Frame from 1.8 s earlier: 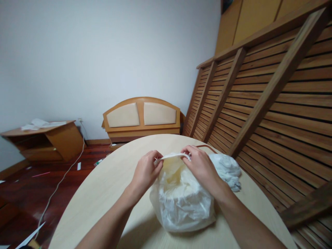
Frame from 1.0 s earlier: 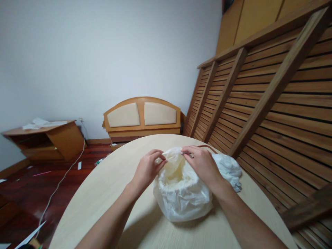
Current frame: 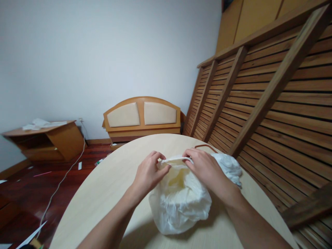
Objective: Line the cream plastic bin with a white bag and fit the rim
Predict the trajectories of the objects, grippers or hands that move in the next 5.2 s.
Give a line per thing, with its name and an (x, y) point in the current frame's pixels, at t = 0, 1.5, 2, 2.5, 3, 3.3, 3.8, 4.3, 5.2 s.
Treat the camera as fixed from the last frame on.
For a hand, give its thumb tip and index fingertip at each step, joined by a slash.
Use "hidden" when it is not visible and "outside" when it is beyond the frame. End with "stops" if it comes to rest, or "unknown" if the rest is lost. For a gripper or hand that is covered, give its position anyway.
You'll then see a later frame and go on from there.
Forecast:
white plastic bag: (179, 201) (179, 199) (175, 203) (175, 212) (177, 213) (175, 214) (178, 216) (169, 201) (168, 185)
cream plastic bin: (176, 184) (176, 183) (171, 183) (172, 185) (173, 186) (172, 184) (173, 184) (172, 183) (168, 171)
left hand: (167, 164)/(165, 162) (168, 163)/(166, 166) (163, 162)/(164, 162) (170, 166)/(167, 168) (168, 167)/(166, 169) (167, 166)/(163, 169) (169, 167)/(164, 170) (166, 163)/(163, 167) (158, 157)/(155, 163)
right hand: (186, 159)/(183, 161) (183, 157)/(179, 157) (176, 167)/(175, 167) (170, 194)/(163, 187) (173, 197)/(168, 195) (169, 193)/(173, 200) (160, 237)/(171, 216) (168, 231)/(174, 195) (171, 189)/(173, 191)

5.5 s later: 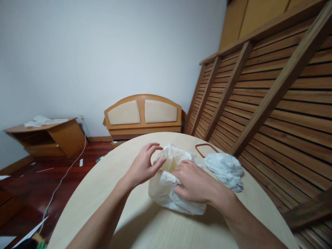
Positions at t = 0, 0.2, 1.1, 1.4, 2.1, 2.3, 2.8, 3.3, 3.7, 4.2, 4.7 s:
white plastic bag: (171, 185) (174, 188) (168, 168) (165, 161) (163, 155) (164, 159) (176, 172) (180, 189) (173, 200) (172, 199) (177, 198)
cream plastic bin: (167, 173) (168, 174) (163, 166) (160, 161) (159, 157) (159, 158) (169, 164) (177, 177) (171, 187) (170, 188) (167, 193)
left hand: (165, 159)/(164, 153) (172, 175)/(173, 167) (160, 158)/(160, 157) (157, 152)/(157, 152) (150, 145)/(148, 146) (152, 145)/(150, 146) (173, 169)/(174, 169) (175, 167)/(174, 156) (164, 162)/(167, 161) (166, 164)/(169, 156) (168, 166)/(171, 170)
right hand: (175, 185)/(174, 185) (177, 186)/(171, 173) (191, 156)/(191, 161) (185, 152)/(181, 157) (184, 152)/(185, 145) (186, 160)/(185, 157) (185, 147)/(185, 145) (186, 154)/(181, 149) (179, 160)/(172, 149) (181, 163)/(174, 160) (189, 147)/(190, 156)

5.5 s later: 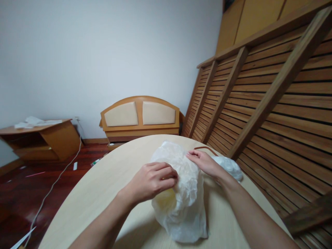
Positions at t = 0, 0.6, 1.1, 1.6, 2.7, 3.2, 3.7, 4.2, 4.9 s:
white plastic bag: (182, 197) (182, 206) (177, 211) (172, 209) (179, 205) (182, 204) (175, 201) (183, 180) (180, 206)
cream plastic bin: (169, 197) (168, 197) (164, 193) (165, 186) (174, 181) (176, 179) (172, 174) (176, 174) (178, 177)
left hand: (176, 183)/(175, 183) (173, 176)/(171, 178) (163, 164)/(166, 165) (158, 161)/(160, 163) (163, 167)/(163, 159) (158, 172)/(163, 170) (158, 170)/(160, 170) (164, 168)/(159, 163) (167, 168)/(170, 165)
right hand: (185, 155)/(184, 156) (177, 162)/(167, 159) (182, 162)/(167, 153) (180, 154)/(171, 156) (184, 161)/(179, 153) (183, 161)/(177, 150) (165, 179)/(167, 174) (177, 194)/(171, 191) (176, 184)/(172, 182)

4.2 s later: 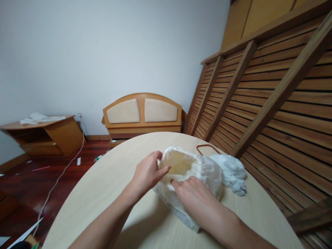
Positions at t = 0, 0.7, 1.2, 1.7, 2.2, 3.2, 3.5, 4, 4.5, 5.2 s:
white plastic bag: (187, 176) (185, 202) (190, 207) (189, 206) (190, 175) (183, 185) (180, 186) (179, 186) (180, 188) (188, 195)
cream plastic bin: (179, 170) (183, 174) (184, 179) (183, 177) (176, 173) (176, 176) (171, 182) (170, 182) (170, 186) (171, 190)
left hand: (168, 165)/(163, 159) (172, 164)/(174, 161) (177, 168)/(179, 167) (173, 164)/(174, 164) (165, 158)/(165, 159) (167, 162)/(162, 151) (167, 160)/(169, 154) (166, 160)/(167, 150) (165, 162)/(167, 160) (170, 164)/(174, 162)
right hand: (181, 190)/(175, 188) (180, 180)/(176, 178) (179, 179)/(172, 177) (177, 181)/(174, 182) (164, 194)/(170, 192) (192, 161)/(189, 156) (185, 163)/(179, 155) (183, 164)/(176, 157) (180, 167)/(175, 151) (185, 152)/(173, 151)

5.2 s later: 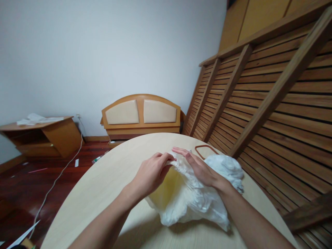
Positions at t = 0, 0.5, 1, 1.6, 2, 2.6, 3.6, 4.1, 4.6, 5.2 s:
white plastic bag: (187, 194) (186, 187) (172, 180) (172, 180) (170, 178) (170, 184) (176, 194) (176, 194) (170, 192) (178, 176)
cream plastic bin: (170, 190) (168, 182) (164, 172) (162, 172) (163, 169) (167, 174) (173, 183) (172, 183) (173, 181) (175, 177)
left hand: (169, 164)/(173, 162) (162, 156)/(166, 152) (157, 149)/(160, 149) (155, 150)/(157, 151) (157, 150)/(157, 152) (157, 154)/(158, 153) (164, 162)/(168, 159) (162, 164)/(166, 161) (165, 165)/(168, 163) (163, 163)/(166, 161)
right hand: (184, 152)/(172, 151) (192, 148)/(177, 155) (180, 164)/(174, 145) (191, 152)/(183, 141) (179, 159)/(174, 146) (179, 155)/(178, 141) (180, 161)/(174, 157) (181, 163)/(177, 161) (170, 184)/(176, 187) (158, 203)/(167, 199)

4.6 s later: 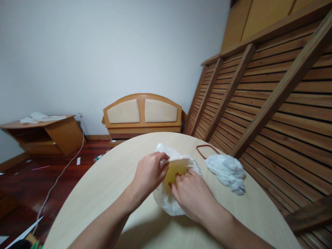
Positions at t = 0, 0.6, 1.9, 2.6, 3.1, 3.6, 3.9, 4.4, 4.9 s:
white plastic bag: (171, 190) (180, 175) (180, 169) (186, 175) (181, 172) (179, 172) (180, 174) (180, 175) (178, 178)
cream plastic bin: (174, 180) (176, 176) (177, 166) (179, 167) (175, 165) (173, 165) (174, 165) stops
brown plastic bin rim: (209, 151) (209, 151) (209, 151) (209, 151) (209, 151) (208, 151) (203, 153) (195, 139) hidden
left hand: (166, 164)/(169, 162) (164, 161)/(167, 160) (170, 155)/(164, 145) (180, 170)/(181, 157) (175, 165)/(178, 160) (174, 163)/(178, 162) (174, 165)/(177, 165) (177, 165)/(177, 167) (163, 148)/(165, 150)
right hand: (171, 183)/(177, 186) (159, 201)/(168, 197) (170, 175)/(175, 173) (189, 147)/(185, 142) (193, 152)/(192, 147) (199, 162)/(201, 156) (201, 161)/(198, 161) (198, 147)/(194, 144) (194, 152)/(187, 151)

